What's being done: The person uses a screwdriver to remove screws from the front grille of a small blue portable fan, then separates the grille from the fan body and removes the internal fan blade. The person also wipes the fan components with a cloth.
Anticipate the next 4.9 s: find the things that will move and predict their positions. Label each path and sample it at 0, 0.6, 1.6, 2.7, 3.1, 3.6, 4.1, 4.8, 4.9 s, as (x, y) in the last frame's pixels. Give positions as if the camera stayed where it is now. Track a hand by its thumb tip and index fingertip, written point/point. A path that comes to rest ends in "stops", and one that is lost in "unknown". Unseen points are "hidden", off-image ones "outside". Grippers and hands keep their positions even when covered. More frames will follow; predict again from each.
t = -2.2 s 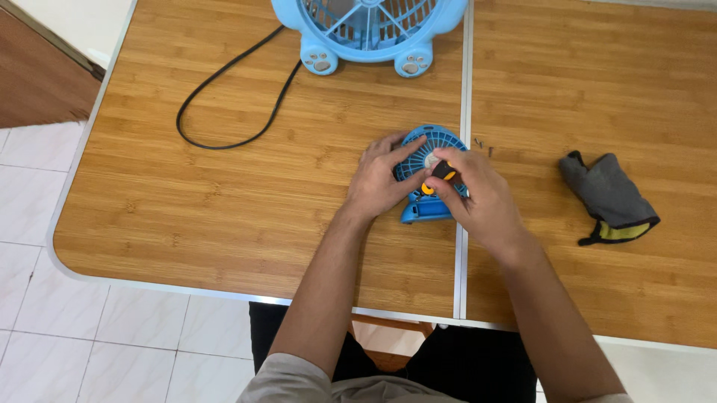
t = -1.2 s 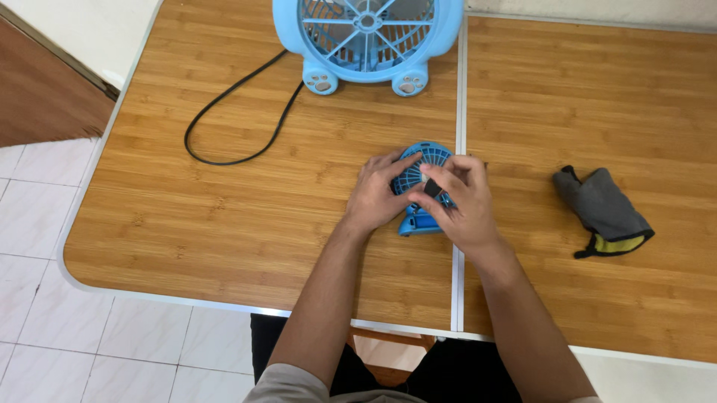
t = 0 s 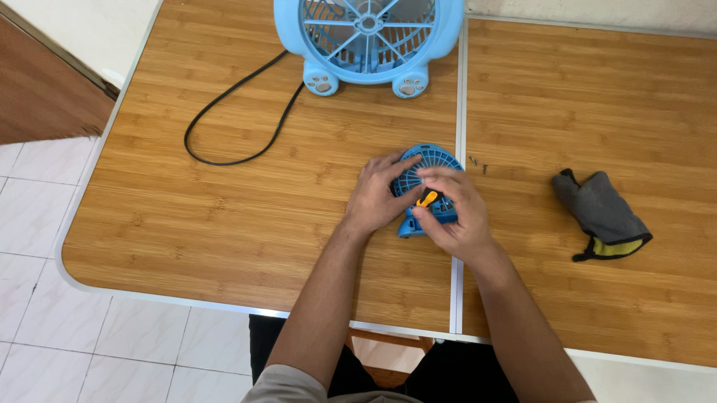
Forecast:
right hand: (413, 211)/(426, 184) (407, 225)/(422, 183) (412, 208)/(421, 168) (422, 202)/(439, 159) (417, 203)/(432, 174) (422, 199)/(433, 168) (417, 201)/(433, 171) (424, 199)/(432, 170) (425, 201)/(428, 173)

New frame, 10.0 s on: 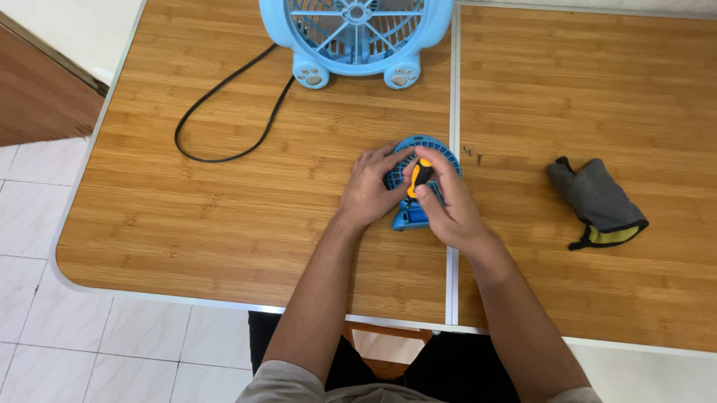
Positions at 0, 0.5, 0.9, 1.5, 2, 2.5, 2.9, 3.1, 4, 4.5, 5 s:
black and orange screwdriver: (419, 178) (416, 174) (404, 174) (403, 174) (413, 177) (416, 179) (408, 176) (410, 180) (421, 204) (415, 193) (416, 189)
small blue fan body with blades: (421, 182) (420, 181) (422, 180) (419, 181) (418, 182) (418, 181) (418, 181) (417, 181) (410, 159) (398, 153) (396, 152)
left hand: (409, 183)/(410, 146) (409, 186)/(410, 147) (408, 188)/(409, 148) (410, 185)/(410, 147) (414, 183)/(410, 147) (413, 184)/(409, 149) (411, 183)/(408, 148) (414, 185)/(408, 149) (408, 173)/(390, 146) (403, 167)/(385, 154) (403, 165)/(384, 153)
right hand: (415, 188)/(415, 149) (418, 182)/(415, 141) (406, 190)/(406, 148) (415, 184)/(416, 145) (415, 183)/(418, 154) (411, 184)/(419, 144) (423, 182)/(431, 141) (404, 194)/(411, 165) (404, 209)/(413, 202) (403, 197)/(411, 189) (404, 192)/(411, 186)

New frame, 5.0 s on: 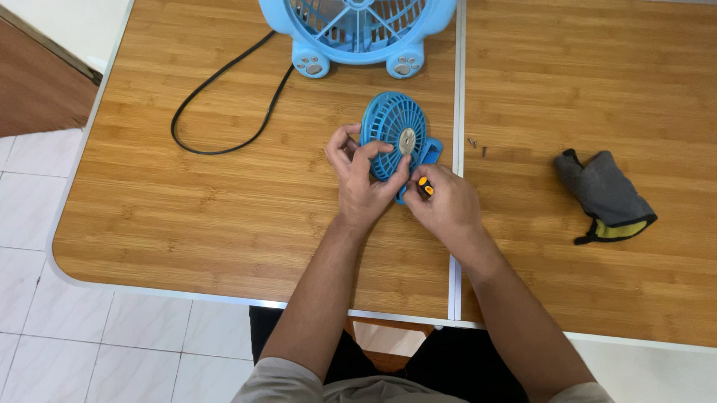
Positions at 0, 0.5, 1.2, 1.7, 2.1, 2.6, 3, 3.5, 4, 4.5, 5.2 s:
black and orange screwdriver: (425, 187) (457, 174) (511, 158) (509, 157) (538, 144) (523, 149) (520, 178) stops
small blue fan body with blades: (400, 144) (400, 143) (421, 161) (424, 168) (425, 172) (425, 173) (425, 173) (416, 168) (412, 186) (422, 187) (424, 182)
small metal screw: hidden (437, 166) (482, 153) (480, 153) (469, 155) stops
left hand: (407, 157)/(388, 146) (403, 156)/(383, 141) (413, 165)/(399, 138) (415, 166)/(401, 140) (415, 168)/(401, 142) (417, 167)/(400, 137) (418, 167)/(401, 139) (394, 161)/(380, 129) (390, 199)/(403, 127) (427, 236)/(415, 136) (422, 223)/(406, 132)
right hand: (408, 185)/(415, 179) (440, 168)/(442, 161) (484, 151)/(487, 132) (481, 156)/(478, 139) (507, 135)/(515, 125) (503, 150)/(512, 136) (494, 134)/(511, 125) (382, 206)/(436, 125) (375, 229)/(441, 138) (396, 245)/(429, 147) (392, 241)/(430, 144)

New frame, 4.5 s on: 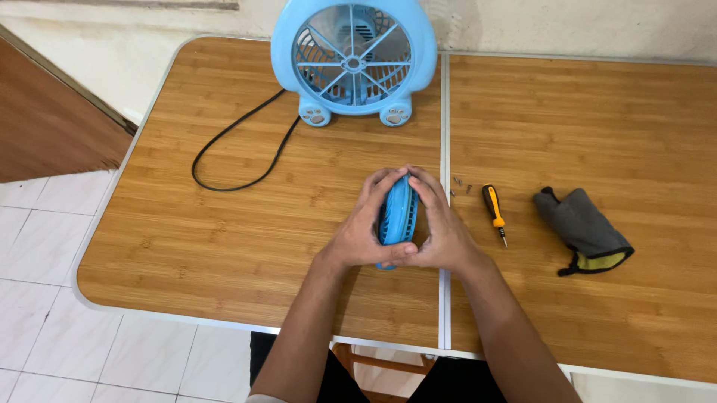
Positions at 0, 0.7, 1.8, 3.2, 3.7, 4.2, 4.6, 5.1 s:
small blue fan body with blades: (408, 213) (410, 207) (404, 183) (408, 201) (413, 205) (412, 206) (409, 208) (406, 207)
blue spiral front grille: (391, 213) (389, 208) (348, 182) stops
left hand: (414, 255)/(401, 170) (408, 244)/(393, 167) (341, 188)/(337, 143) (321, 172)/(314, 162) (424, 271)/(422, 219) (430, 258)/(427, 218) stops
right hand: (387, 266)/(411, 177) (384, 263)/(412, 176) (418, 201)/(448, 150) (433, 178)/(437, 175) (439, 177)/(442, 177) (452, 241)/(463, 229) (443, 255)/(450, 246) (458, 250)/(459, 247)

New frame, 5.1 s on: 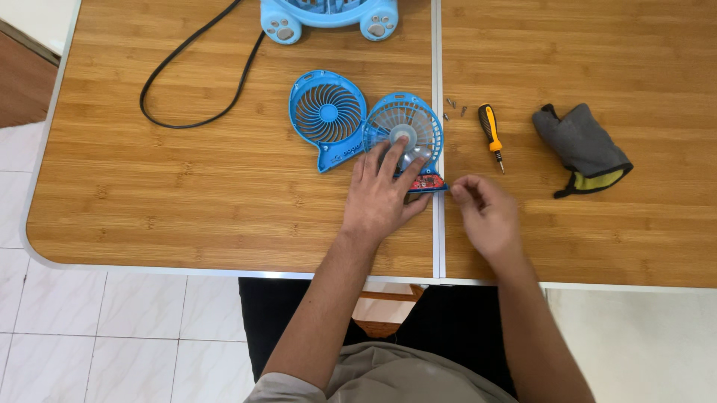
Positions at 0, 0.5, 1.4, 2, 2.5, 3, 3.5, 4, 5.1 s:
small blue fan body with blades: (404, 138) (408, 138) (440, 167) stops
gray and yellow cloth: (583, 148) (583, 148) (596, 128) (461, 179) (448, 197) (435, 186) (398, 183) (403, 189) (401, 188)
small metal screw: (451, 188) (534, 99) stops
left hand: (427, 198)/(424, 157) (426, 198)/(423, 159) (433, 215)/(424, 174) (451, 190)/(429, 145) (442, 188)/(442, 164) (382, 161)/(384, 137) (374, 173)/(374, 155) (372, 195)/(354, 170) (364, 157)/(360, 150)
right hand: (455, 188)/(455, 185) (515, 137)/(528, 120) (595, 142)/(617, 120) (475, 179)/(468, 159) (473, 170)/(485, 132) (491, 157)/(489, 134) (456, 174)/(451, 160) (453, 146)/(463, 133) (433, 169)/(429, 135)

